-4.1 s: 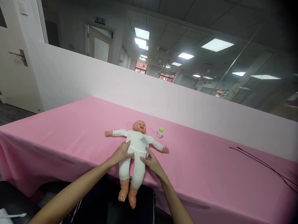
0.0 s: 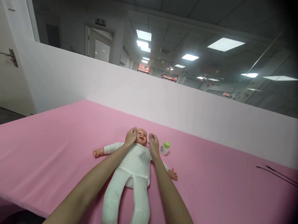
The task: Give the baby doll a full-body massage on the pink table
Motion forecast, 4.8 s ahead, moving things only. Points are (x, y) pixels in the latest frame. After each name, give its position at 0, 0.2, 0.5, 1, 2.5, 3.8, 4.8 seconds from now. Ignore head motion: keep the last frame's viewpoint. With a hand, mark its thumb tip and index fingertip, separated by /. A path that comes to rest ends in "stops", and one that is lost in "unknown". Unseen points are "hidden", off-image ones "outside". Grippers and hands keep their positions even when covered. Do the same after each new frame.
left hand: (136, 128)/(138, 132) (136, 127)/(137, 136) (142, 130)/(139, 134) (139, 130)/(138, 135) (137, 142)/(139, 135) (139, 140)/(140, 131) (102, 150)/(100, 149)

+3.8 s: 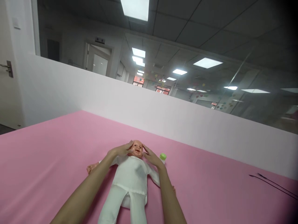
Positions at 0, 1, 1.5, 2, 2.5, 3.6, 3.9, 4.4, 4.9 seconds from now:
left hand: (134, 151)/(135, 142) (96, 164)/(94, 162) (120, 159)/(123, 154) (113, 154)/(113, 149) (117, 163)/(124, 162) (116, 163)/(123, 160) (113, 155)/(111, 156) (117, 165)/(124, 162) (115, 160)/(119, 157)
right hand: (141, 150)/(142, 144) (168, 191)/(167, 186) (152, 171)/(153, 165) (162, 168)/(162, 166) (148, 178)/(144, 169) (146, 177)/(144, 168) (158, 170)/(158, 171) (145, 179)/(143, 169) (153, 172)/(156, 165)

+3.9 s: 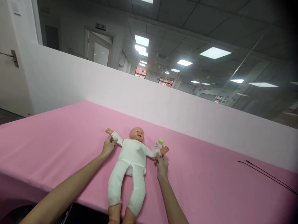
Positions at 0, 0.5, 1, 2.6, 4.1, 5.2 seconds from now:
left hand: (119, 138)/(117, 140) (122, 146)/(128, 144) (120, 142)/(123, 140) (113, 135)/(105, 128) (157, 137)/(163, 139) (141, 143)/(145, 141)
right hand: (157, 152)/(157, 153) (145, 158)/(144, 150) (153, 152)/(155, 148) (164, 152)/(164, 155) (154, 143)/(154, 135) (145, 144)/(149, 137)

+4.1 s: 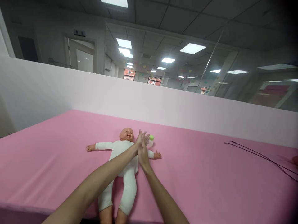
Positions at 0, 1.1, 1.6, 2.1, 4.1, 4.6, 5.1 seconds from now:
left hand: (144, 133)/(151, 135) (127, 142)/(133, 139) (117, 148)/(114, 142) (127, 147)/(124, 141) (98, 141)/(98, 141) (104, 164)/(108, 165) (117, 133)/(115, 136)
right hand: (142, 140)/(142, 133) (133, 143)/(137, 135) (140, 154)/(144, 150) (129, 149)/(133, 144) (149, 149)/(149, 153) (143, 169)/(138, 166) (136, 137)/(136, 139)

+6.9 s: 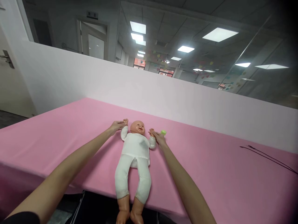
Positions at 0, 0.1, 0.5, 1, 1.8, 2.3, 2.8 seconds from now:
left hand: (128, 124)/(126, 125) (125, 134)/(126, 131) (118, 155)/(121, 153) (129, 124)/(126, 126) (117, 157)/(121, 154) (130, 123)/(127, 126) unknown
right hand: (151, 131)/(150, 132) (152, 138)/(151, 135) (152, 163)/(150, 156) (149, 130)/(149, 133) (154, 166)/(150, 160) (151, 130)/(150, 131) (151, 133)/(150, 134)

